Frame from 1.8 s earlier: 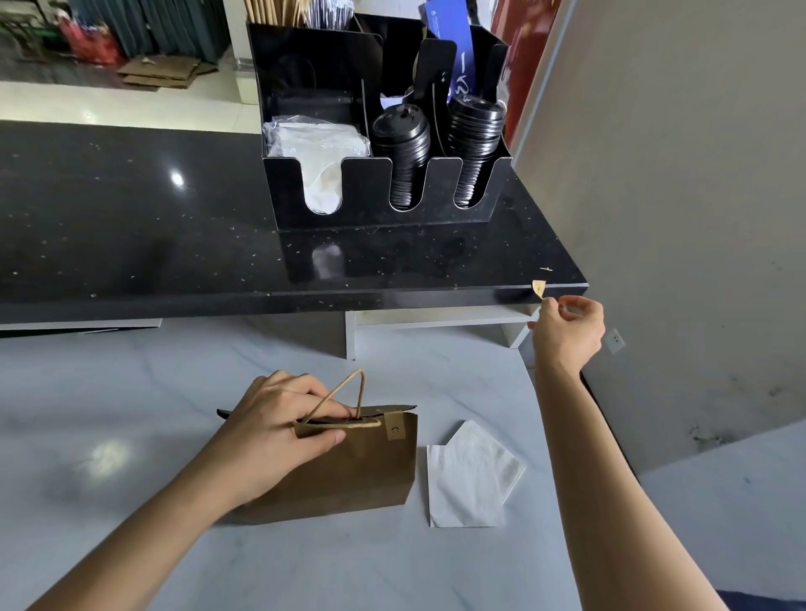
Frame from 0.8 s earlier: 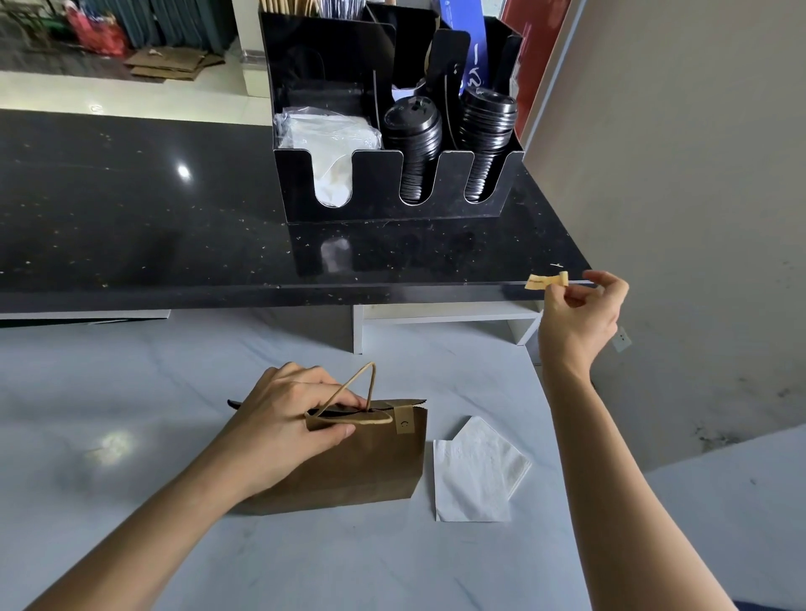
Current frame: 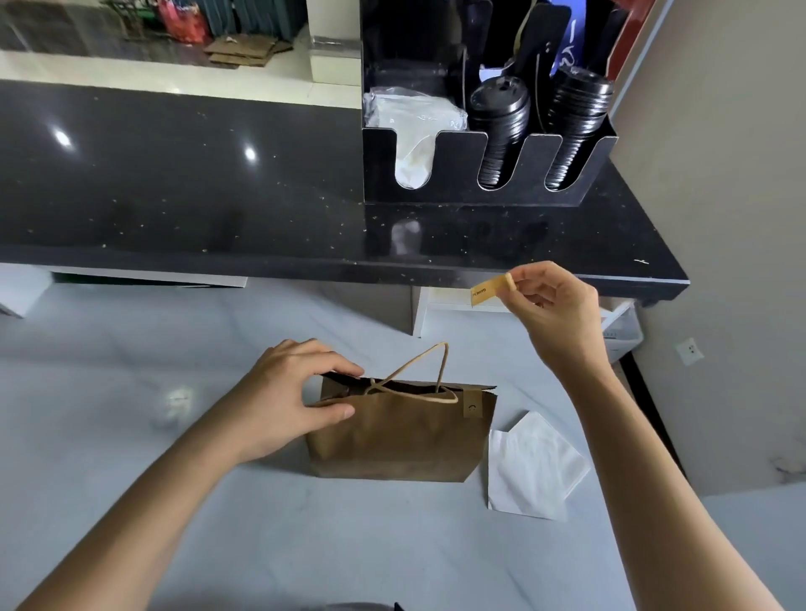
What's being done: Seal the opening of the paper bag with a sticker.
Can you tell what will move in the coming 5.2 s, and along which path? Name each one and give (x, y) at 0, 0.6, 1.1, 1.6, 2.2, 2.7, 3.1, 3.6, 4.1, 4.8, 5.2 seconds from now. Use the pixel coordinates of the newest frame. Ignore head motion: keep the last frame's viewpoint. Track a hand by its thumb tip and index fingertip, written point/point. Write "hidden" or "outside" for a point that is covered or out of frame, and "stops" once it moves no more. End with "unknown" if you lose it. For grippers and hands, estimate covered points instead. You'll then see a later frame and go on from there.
tan sticker with printed text: (490, 289) (378, 300) (331, 363) (322, 387) (333, 388) (337, 383) (340, 381) (343, 389) stops
left hand: (354, 409)/(362, 373) (323, 392)/(336, 378) (324, 393)/(332, 380) (318, 394)/(321, 376) (321, 390)/(327, 377) (337, 397)/(330, 380) (335, 397)/(328, 379) (334, 397)/(338, 379) (335, 398)/(340, 383) (339, 395)/(347, 378) (339, 382)/(352, 376)
right hand: (500, 283)/(505, 281) (385, 299)/(389, 291) (335, 361)/(336, 345) (319, 381)/(323, 363) (325, 384)/(331, 366) (330, 378)/(336, 363) (344, 350)/(341, 357) (346, 370)/(342, 369) (348, 376)/(353, 373) (416, 342)/(413, 349) (464, 391)/(458, 387)

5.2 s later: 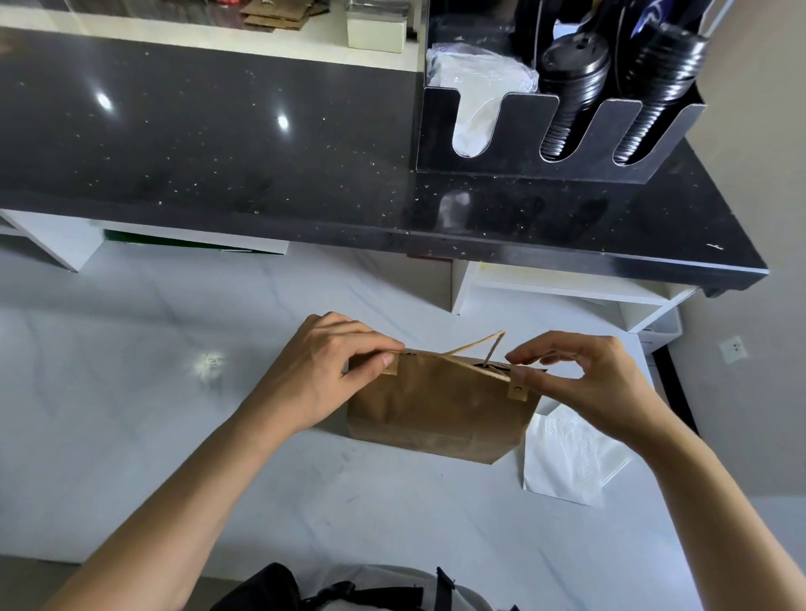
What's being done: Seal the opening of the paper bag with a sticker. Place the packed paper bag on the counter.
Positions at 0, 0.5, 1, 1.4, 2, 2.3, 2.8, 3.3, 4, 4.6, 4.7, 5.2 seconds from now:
brown paper bag: (437, 404) (439, 407) (443, 412) (442, 419) (439, 417) (440, 413) (459, 404) (454, 392) (359, 407) (3, 549) outside outside
tan sticker with printed text: (390, 363) (391, 365) (391, 371) (390, 373) (382, 377) (382, 372) (401, 347) (395, 325) (280, 346) outside outside outside
left hand: (390, 353)/(401, 348) (390, 355)/(400, 354) (391, 363)/(398, 358) (392, 382)/(396, 364) (391, 429)/(348, 342) (395, 444)/(339, 362) (430, 443)/(351, 352) (420, 445)/(376, 360) (318, 475)/(266, 394) outside outside outside
right hand: (518, 370)/(513, 366) (521, 377)/(516, 375) (520, 382)/(516, 377) (515, 383)/(515, 374) (508, 426)/(534, 362) (491, 450)/(516, 387) (502, 435)/(546, 367) (496, 417)/(540, 348) (410, 421)/(445, 346) (104, 536)/(129, 417) (13, 575)/(37, 444) outside

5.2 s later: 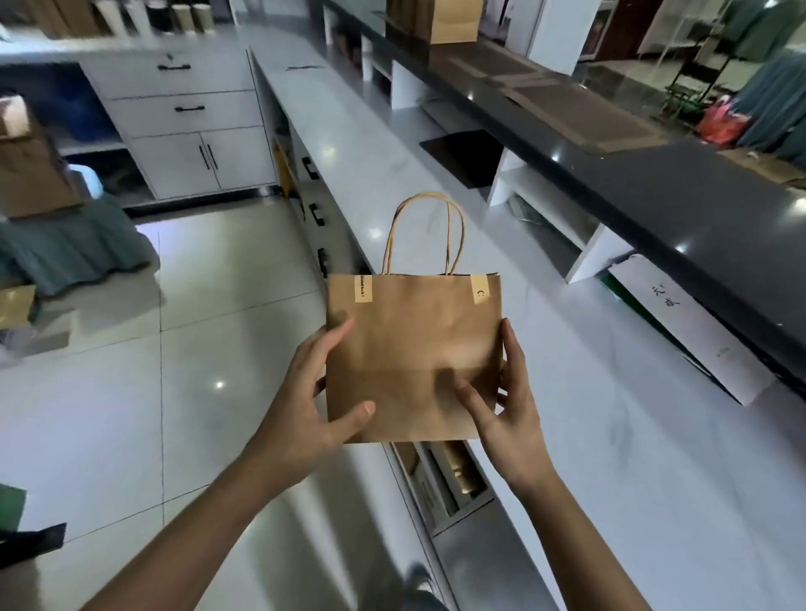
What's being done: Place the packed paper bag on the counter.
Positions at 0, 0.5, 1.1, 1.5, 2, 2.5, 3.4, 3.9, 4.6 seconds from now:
brown paper bag: (414, 357) (354, 254) (331, 168) (301, 127) (275, 90) (289, 62) (371, 5) outside outside
tan sticker with printed text: (363, 289) (302, 202) (284, 125) (260, 88) (240, 53) (260, 30) outside outside outside
left hand: (371, 404)/(351, 319) (324, 296)/(301, 229) (311, 200)/(288, 147) (282, 152)/(261, 104) (256, 109)/(241, 67) (273, 81)/(262, 42) (351, 18)/outside (389, 9)/outside (437, 21)/outside
right hand: (454, 378)/(503, 318) (392, 268)/(423, 216) (361, 177)/(384, 136) (329, 136)/(350, 99) (302, 98)/(321, 66) (313, 70)/(331, 46) (397, 9)/outside outside (456, 12)/(472, 1)

